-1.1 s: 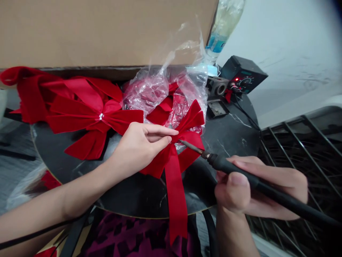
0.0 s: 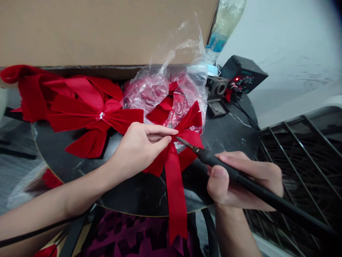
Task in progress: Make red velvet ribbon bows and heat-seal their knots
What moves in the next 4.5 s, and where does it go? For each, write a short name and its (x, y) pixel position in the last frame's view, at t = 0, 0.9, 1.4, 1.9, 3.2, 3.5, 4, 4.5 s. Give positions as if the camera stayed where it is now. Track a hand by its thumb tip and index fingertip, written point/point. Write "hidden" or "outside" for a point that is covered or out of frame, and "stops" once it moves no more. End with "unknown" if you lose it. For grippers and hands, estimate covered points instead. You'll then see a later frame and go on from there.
black soldering iron: (239, 178) (234, 185) (230, 183) (313, 126) (237, 93) (230, 92) stops
red velvet bow: (174, 139) (173, 139) (173, 139) (174, 136) (175, 150) (24, 159) hidden hidden
left hand: (175, 139)/(180, 133) (175, 138)/(181, 133) (175, 138)/(181, 133) (176, 135)/(178, 128) (175, 157)/(181, 136) outside/(11, 136) unknown
right hand: (212, 161)/(216, 158) (207, 166)/(213, 163) (204, 165)/(208, 161) (291, 110)/(307, 115) (221, 92)/(221, 105) (214, 121)/(220, 136) (212, 123)/(219, 134) (138, 117)/(143, 113)

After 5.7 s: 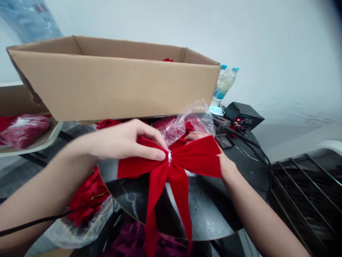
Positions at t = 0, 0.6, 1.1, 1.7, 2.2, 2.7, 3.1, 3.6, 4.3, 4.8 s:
red velvet bow: (169, 158) (172, 170) (172, 170) (172, 170) (172, 170) (172, 170) (172, 170) (172, 169) (179, 183) (189, 173)
short red velvet strip: (187, 146) (208, 141) (217, 135) (200, 145) (198, 149) (198, 153) (193, 154) (184, 188) (207, 208) (215, 179)
left hand: (161, 156)/(162, 154) (207, 156)/(204, 139) (199, 139)/(205, 123) (198, 150)/(201, 142) (197, 149)/(199, 143) (198, 152)/(198, 141) (195, 154)/(200, 149) (177, 175)/(177, 162) (188, 200)/(190, 182) (196, 169)/(194, 167)

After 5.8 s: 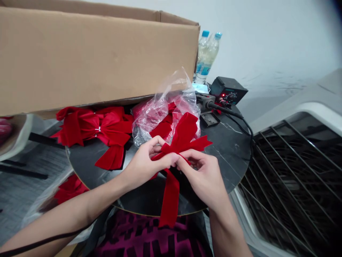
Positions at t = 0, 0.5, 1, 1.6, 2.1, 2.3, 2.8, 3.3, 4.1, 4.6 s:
red velvet bow: (173, 155) (174, 156) (170, 152) (173, 151) (173, 152) (172, 152) (172, 152) (173, 152) (171, 164) (172, 153)
short red velvet strip: (170, 150) (171, 150) (169, 148) (172, 148) (172, 150) (172, 150) (172, 150) (172, 150) (171, 165) (172, 153)
left hand: (175, 154)/(168, 154) (175, 159)/(177, 154) (170, 148)/(166, 147) (170, 149)/(166, 146) (170, 151)/(166, 146) (170, 147)/(165, 145) (169, 150)/(165, 145) (170, 150)/(164, 145) (170, 161)/(166, 151) (173, 157)/(170, 148)
right hand: (174, 156)/(172, 163) (176, 157)/(175, 164) (171, 154)/(171, 158) (174, 154)/(176, 157) (175, 154)/(178, 157) (175, 155)/(178, 157) (174, 154)/(178, 155) (175, 155)/(179, 157) (172, 167)/(181, 167) (177, 156)/(181, 158)

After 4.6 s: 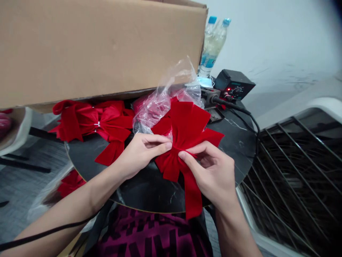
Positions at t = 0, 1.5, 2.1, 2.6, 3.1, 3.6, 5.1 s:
red velvet bow: (175, 150) (176, 158) (179, 158) (181, 162) (177, 161) (174, 164) (173, 145)
left hand: (176, 154)/(173, 144) (183, 160)/(169, 157) (183, 159)/(171, 160) (189, 164)/(175, 159) (182, 164)/(174, 140) (179, 163)/(178, 138) (176, 149)/(174, 138)
right hand: (180, 153)/(185, 155) (198, 180)/(187, 173) (206, 192)/(183, 177) unknown

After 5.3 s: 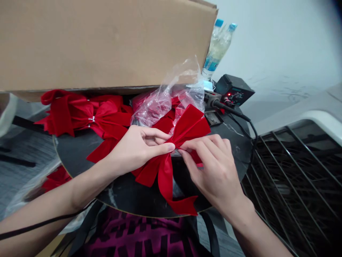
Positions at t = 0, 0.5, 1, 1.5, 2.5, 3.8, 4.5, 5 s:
black soldering iron: (225, 107) (225, 107) (225, 107) (225, 107) (228, 109) (225, 173) (216, 171) (214, 168)
red velvet bow: (172, 146) (168, 139) (168, 140) (163, 134) (170, 141) (168, 141) stops
left hand: (175, 153)/(173, 140) (174, 140)/(167, 131) (170, 140)/(164, 125) (164, 139)/(158, 129) (170, 143)/(171, 136) stops
right hand: (184, 151)/(183, 151) (173, 151)/(172, 147) (166, 154)/(167, 161) (185, 172)/(183, 172) (217, 110)/(228, 104) (197, 168)/(211, 159) (200, 162)/(200, 156) (194, 159)/(197, 154)

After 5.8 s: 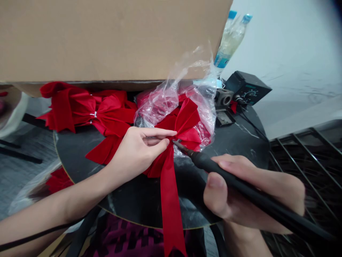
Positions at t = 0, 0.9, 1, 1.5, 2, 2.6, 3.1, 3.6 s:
black soldering iron: (235, 183) (315, 131) (318, 128) (250, 103) (241, 101) (241, 104) stops
red velvet bow: (173, 139) (171, 136) (172, 135) (173, 137) (177, 141) (63, 149) hidden hidden
left hand: (173, 141)/(179, 133) (173, 136)/(174, 128) (173, 136)/(174, 128) (174, 138)/(176, 129) (177, 142)/(176, 130) (51, 163)/(63, 135) unknown

